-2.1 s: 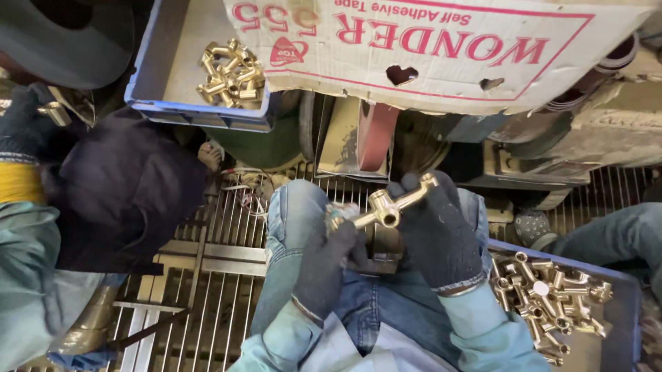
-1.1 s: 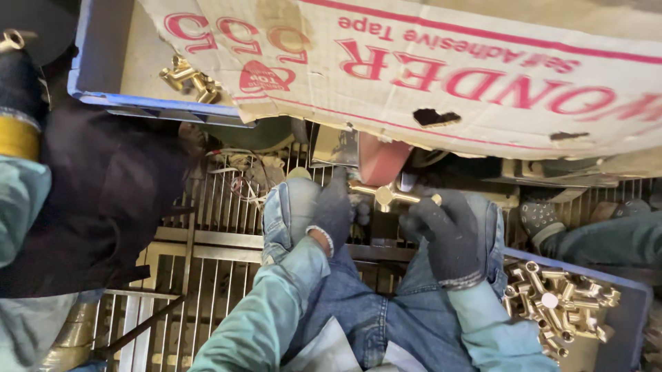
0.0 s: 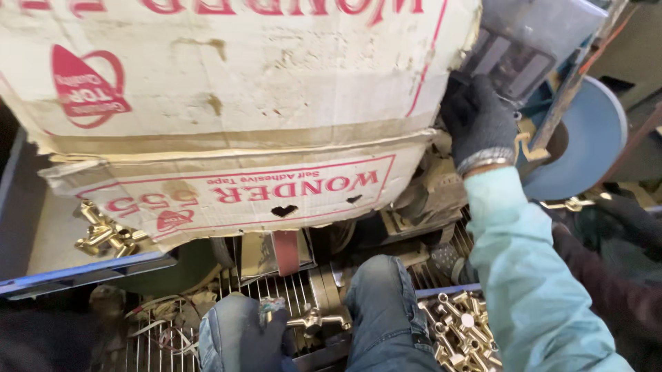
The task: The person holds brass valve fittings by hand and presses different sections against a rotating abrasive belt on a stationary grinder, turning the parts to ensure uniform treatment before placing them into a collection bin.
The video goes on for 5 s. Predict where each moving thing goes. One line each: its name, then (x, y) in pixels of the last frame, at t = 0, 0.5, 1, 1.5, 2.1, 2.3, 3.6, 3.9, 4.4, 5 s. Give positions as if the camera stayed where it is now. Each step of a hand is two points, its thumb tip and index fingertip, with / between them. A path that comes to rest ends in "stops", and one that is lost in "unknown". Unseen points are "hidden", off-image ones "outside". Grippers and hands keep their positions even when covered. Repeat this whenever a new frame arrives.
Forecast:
brass valve fitting: (313, 320) (311, 314) (302, 312) (310, 314) (313, 314) (315, 315) (295, 320) (295, 298) (287, 286) (284, 296)
left hand: (280, 308)/(279, 307) (284, 300)/(281, 306) (279, 286)/(278, 296) (285, 307)/(281, 315) (293, 302)/(286, 295) (294, 300)/(287, 298) (256, 315)/(265, 320) (252, 309)/(263, 310) (253, 293)/(263, 300) (285, 295)/(266, 301)
right hand: (472, 86)/(467, 82) (461, 90)/(470, 75) (459, 78)/(466, 71) (461, 85)/(478, 69) (448, 86)/(468, 60) (469, 63)/(471, 54) (338, 314)/(332, 297) (325, 289)/(315, 278) (305, 292)/(313, 282) (287, 310)/(291, 306)

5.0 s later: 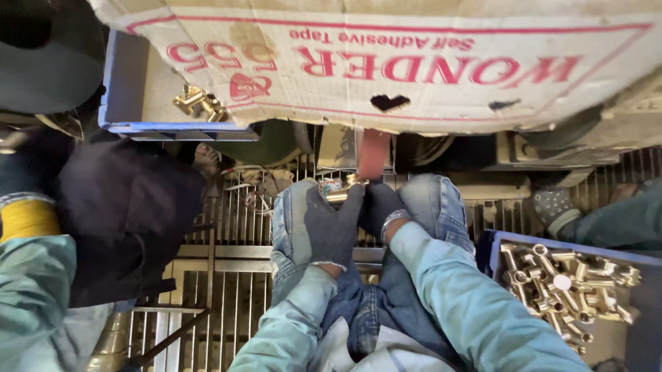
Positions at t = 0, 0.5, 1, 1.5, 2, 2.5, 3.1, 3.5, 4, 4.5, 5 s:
brass valve fitting: (352, 186) (384, 190) (385, 176) (380, 179) (402, 185) (364, 181) (359, 174) (357, 172) (359, 199) (393, 236) (380, 176)
left hand: (356, 186)/(333, 186) (341, 175)/(351, 181) (346, 156)/(360, 162) (341, 154)/(354, 175) (355, 186)/(341, 160) (327, 181)/(329, 184) (325, 161)/(327, 166) (322, 148)/(329, 169) (333, 205)/(336, 192) (360, 218)/(361, 207) (349, 169)/(357, 161)
right hand: (351, 201)/(355, 198) (426, 195)/(417, 194) (422, 175)/(415, 183) (415, 199)/(413, 172) (451, 190)/(430, 175) (403, 164)/(386, 178) (397, 180)/(385, 174) (387, 204)/(400, 196) (413, 207)/(413, 176) (419, 243)/(408, 237) (411, 186)/(408, 173)

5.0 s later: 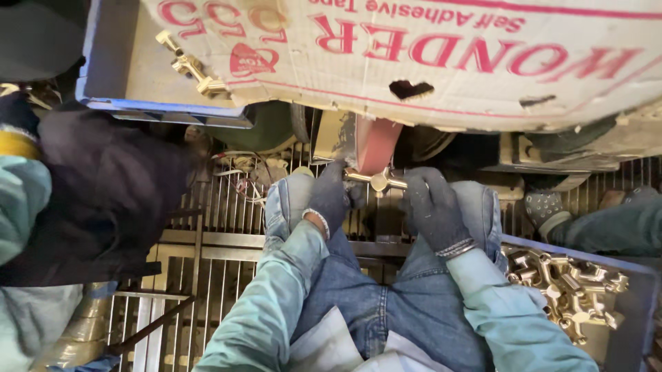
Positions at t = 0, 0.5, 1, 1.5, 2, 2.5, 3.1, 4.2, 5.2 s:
brass valve fitting: (379, 182) (380, 183) (393, 174) (364, 182) (361, 176) (358, 173) (399, 204) (389, 186) (377, 188)
left hand: (347, 174)/(355, 166) (339, 159)/(353, 181) (346, 173)/(342, 154) (327, 179)/(328, 179) (330, 169)/(331, 164) (319, 157)/(328, 167) (384, 226)/(376, 195) (377, 186)/(376, 193) (339, 162)/(349, 178)
right hand: (410, 194)/(407, 180) (412, 204)/(409, 178) (429, 184)/(426, 167) (402, 163)/(387, 175) (391, 192)/(388, 178) (400, 162)/(394, 184) (399, 234)/(397, 213) (400, 167)/(396, 195) (402, 189)/(399, 182)

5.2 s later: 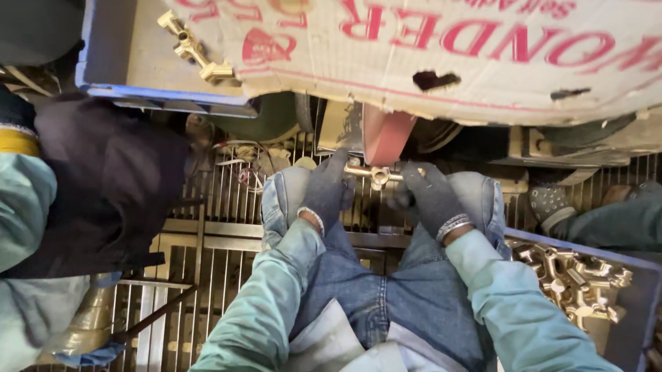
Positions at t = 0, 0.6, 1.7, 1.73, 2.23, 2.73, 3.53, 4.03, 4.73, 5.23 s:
brass valve fitting: (380, 177) (373, 177) (357, 207) (349, 201) hidden hidden hidden hidden hidden hidden
left hand: (342, 150)/(352, 166) (335, 152)/(346, 171) (310, 169)/(318, 157) (303, 165)/(311, 155) (219, 51)/(232, 56) (239, 99)/(254, 99) (361, 195)/(364, 182) (350, 196)/(363, 178) (353, 194)/(361, 187) (347, 181)/(359, 181)
right hand: (405, 178)/(402, 171) (395, 177)/(398, 171) (441, 250)/(450, 218) (456, 250)/(466, 220) (582, 291)/(594, 285) (545, 318)/(582, 317) (508, 327)/(545, 314) (499, 319)/(530, 308) (493, 311)/(524, 314) outside

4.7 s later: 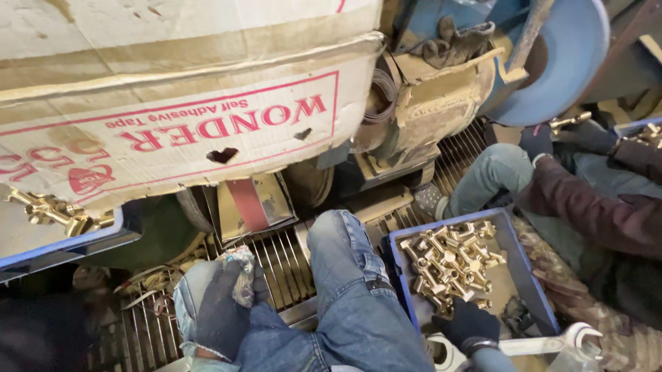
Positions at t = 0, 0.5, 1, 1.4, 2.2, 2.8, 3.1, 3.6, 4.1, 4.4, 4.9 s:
brass valve fitting: hidden hidden hidden hidden hidden (434, 272) (304, 276) (269, 245) (295, 249) (284, 249) (252, 259)
left hand: (248, 278)/(254, 269) (239, 270)/(251, 264) (233, 269)/(247, 263) (244, 286)/(240, 263) (248, 279)/(248, 260) (270, 287)/(276, 292) (255, 294)/(263, 288) (227, 249)/(242, 252) (294, 258)/(287, 248) (272, 256)/(279, 260) (218, 275)/(228, 276)
right hand: (429, 317)/(454, 306) (458, 27)/outside outside (500, 250)/(524, 239) (437, 315)/(457, 303) (451, 288)/(450, 272) (350, 270)/(332, 253) (300, 237)/(292, 234) (279, 254)/(291, 244) (298, 237)/(300, 238) (269, 263)/(265, 254)

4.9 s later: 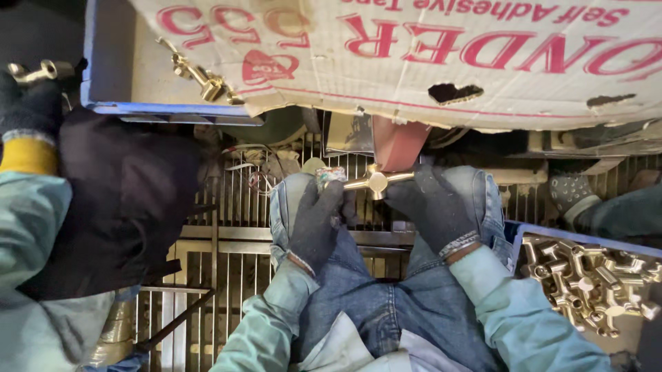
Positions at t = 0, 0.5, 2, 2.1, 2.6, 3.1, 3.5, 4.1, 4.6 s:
brass valve fitting: (378, 182) (366, 179) (392, 167) (394, 170) (430, 221) (380, 181) (371, 169) (369, 169) (451, 246)
left hand: (337, 184)/(344, 187) (379, 185)/(351, 176) (354, 144)/(369, 161) (356, 146)/(367, 166) (407, 263)/(373, 212) (340, 180)/(341, 180) (336, 159)/(336, 163) (327, 147)/(334, 159) (382, 248)/(376, 210)
right hand: (395, 194)/(392, 182) (360, 185)/(367, 178) (427, 183)/(422, 178) (432, 192)/(429, 173) (472, 217)/(457, 177) (418, 178)/(405, 174) (402, 196)/(402, 184) (396, 188)/(405, 183) (415, 271)/(411, 247)

